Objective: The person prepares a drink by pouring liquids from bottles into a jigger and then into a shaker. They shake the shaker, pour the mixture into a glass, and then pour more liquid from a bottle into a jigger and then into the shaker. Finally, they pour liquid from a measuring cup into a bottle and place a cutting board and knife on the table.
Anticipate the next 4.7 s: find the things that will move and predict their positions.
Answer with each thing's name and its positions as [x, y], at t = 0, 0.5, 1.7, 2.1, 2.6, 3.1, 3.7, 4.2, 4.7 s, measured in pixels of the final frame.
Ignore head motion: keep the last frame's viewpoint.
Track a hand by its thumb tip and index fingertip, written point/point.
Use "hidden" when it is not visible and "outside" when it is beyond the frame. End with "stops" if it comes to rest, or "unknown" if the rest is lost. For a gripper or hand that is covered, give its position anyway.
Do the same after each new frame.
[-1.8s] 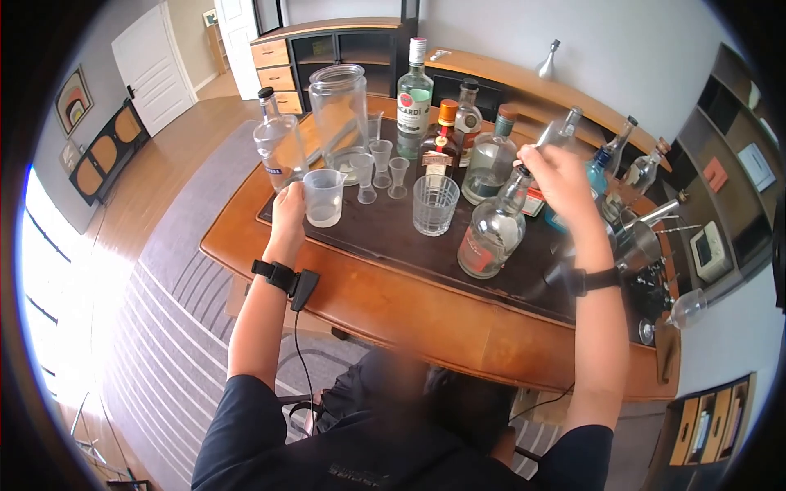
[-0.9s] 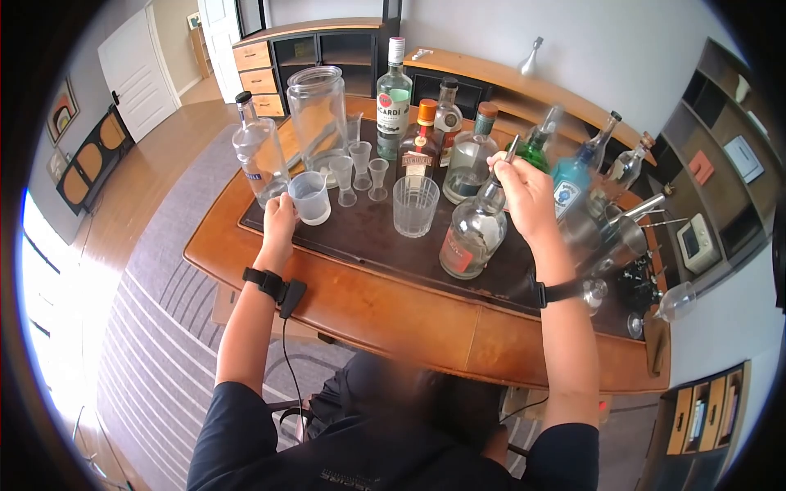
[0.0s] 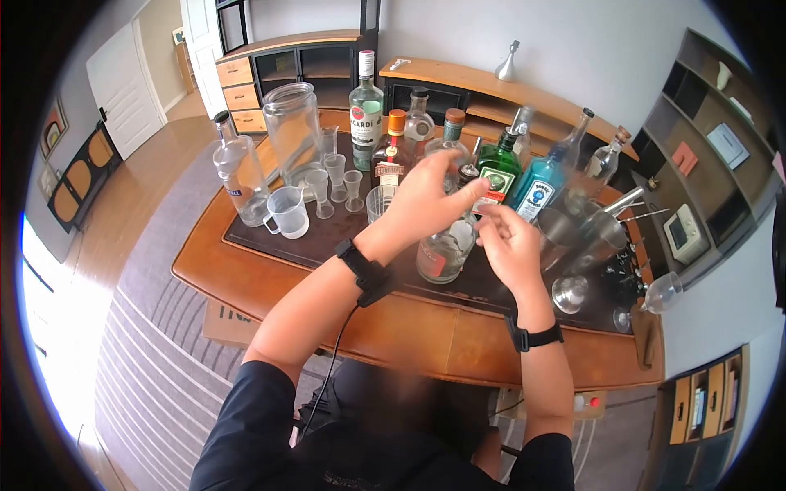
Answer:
clear bottle with red label and metal pourer: [446, 247] [480, 202] [513, 113] [512, 119] [464, 126] stops
clear bottle with white label and blue dot: [521, 142] [521, 142] [521, 142] [521, 142] [521, 142] [522, 145] [518, 137] [537, 72] [492, 71]
left hand: [479, 188]/[453, 157] [479, 126]/[467, 128] [496, 88]/[483, 86] [480, 105]/[473, 101] [482, 105]/[466, 95] [536, 112]/[515, 96] [535, 104]/[520, 102] [544, 11]/[532, 18] outside
right hand: [481, 219]/[478, 208] [495, 245]/[486, 246] [473, 283]/[484, 293] [472, 283]/[484, 292] [477, 280]/[490, 289] [478, 279]/[488, 288] [472, 284]/[484, 292] [477, 282]/[484, 289] [480, 267]/[482, 271]

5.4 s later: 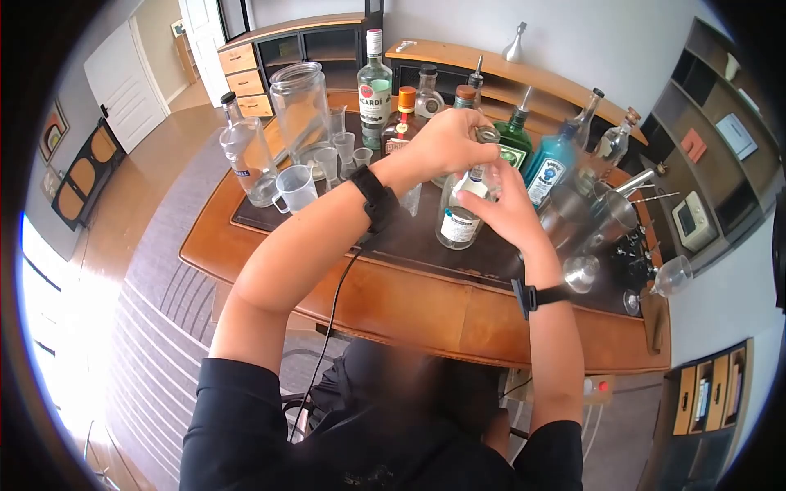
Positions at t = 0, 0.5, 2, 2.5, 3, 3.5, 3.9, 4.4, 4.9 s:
translucent plastic measuring cup: [297, 190] [297, 190] [390, 146] [444, 120] [449, 112] [452, 109] [455, 108] stops
left hand: [496, 153]/[485, 133] [299, 115]/[302, 115] [365, 104]/[371, 124] [459, 79]/[447, 98] [468, 80]/[446, 90] [474, 80]/[452, 89] [482, 81]/[456, 87] stops
right hand: [462, 194]/[480, 158] [460, 176]/[482, 162] [470, 160]/[479, 150] stops

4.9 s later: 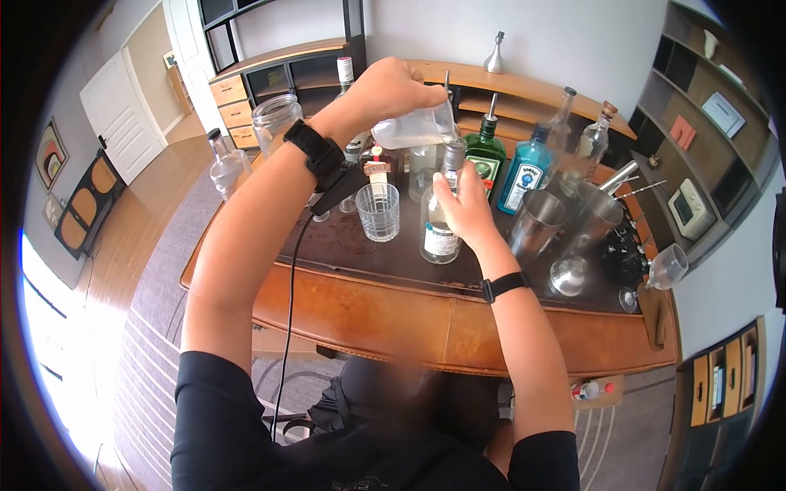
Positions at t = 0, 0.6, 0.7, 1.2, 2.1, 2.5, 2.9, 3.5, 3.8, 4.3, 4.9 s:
left hand: [441, 95]/[411, 104] [442, 95]/[409, 104] [443, 95]/[408, 102] [446, 100]/[419, 96] [445, 97]/[412, 101] [447, 97]/[413, 100] [448, 97]/[411, 98] [452, 97]/[412, 93] [456, 99]/[414, 92] [460, 102]/[426, 97] [465, 105]/[428, 93]

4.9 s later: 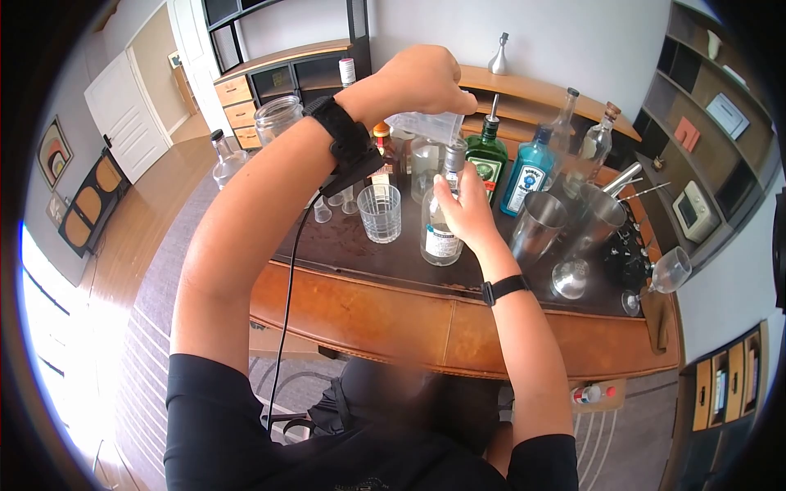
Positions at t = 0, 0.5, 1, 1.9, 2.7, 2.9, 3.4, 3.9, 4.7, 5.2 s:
translucent plastic measuring cup: [426, 124] [442, 130] [447, 127] [412, 140] [416, 132] [407, 142] [412, 141] [426, 123] [466, 130] [341, 183]
left hand: [465, 106]/[427, 94] [479, 119]/[447, 103] [480, 111]/[446, 98] [439, 102]/[408, 115] [462, 106]/[419, 101] [451, 113]/[410, 110] [453, 108]/[418, 113] [468, 99]/[430, 91] [477, 126]/[457, 109] [312, 165]/[311, 191]
right hand: [437, 179]/[447, 169] [437, 180]/[446, 169] [437, 180]/[445, 170] [436, 180]/[446, 169] [437, 179]/[446, 171] [437, 179]/[445, 170] [437, 179]/[446, 170] [437, 180]/[445, 172] [435, 179]/[442, 167] [449, 150]/[469, 156]

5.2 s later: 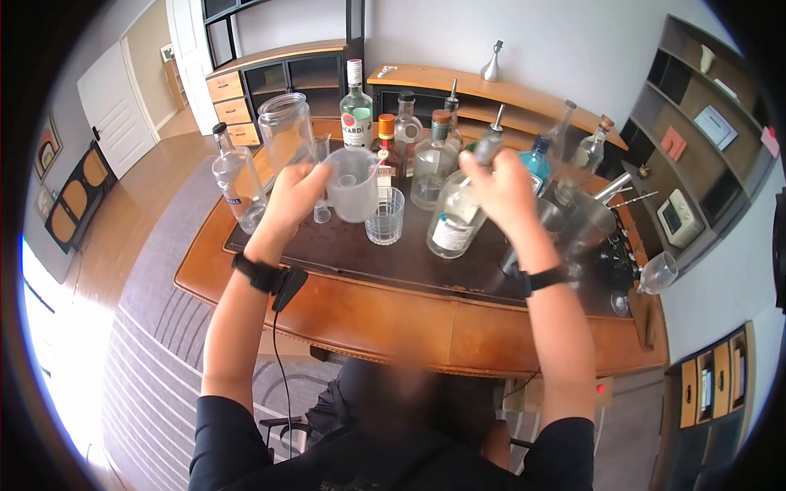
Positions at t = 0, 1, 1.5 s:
translucent plastic measuring cup: [352, 184] [344, 238] [342, 235]
clear bottle with white label and blue dot: [459, 214] [504, 127] [484, 138]
left hand: [325, 165]/[321, 192] [327, 227]/[313, 245] [326, 226]/[313, 244]
right hand: [462, 157]/[478, 163] [504, 94]/[515, 101] [484, 108]/[496, 115]

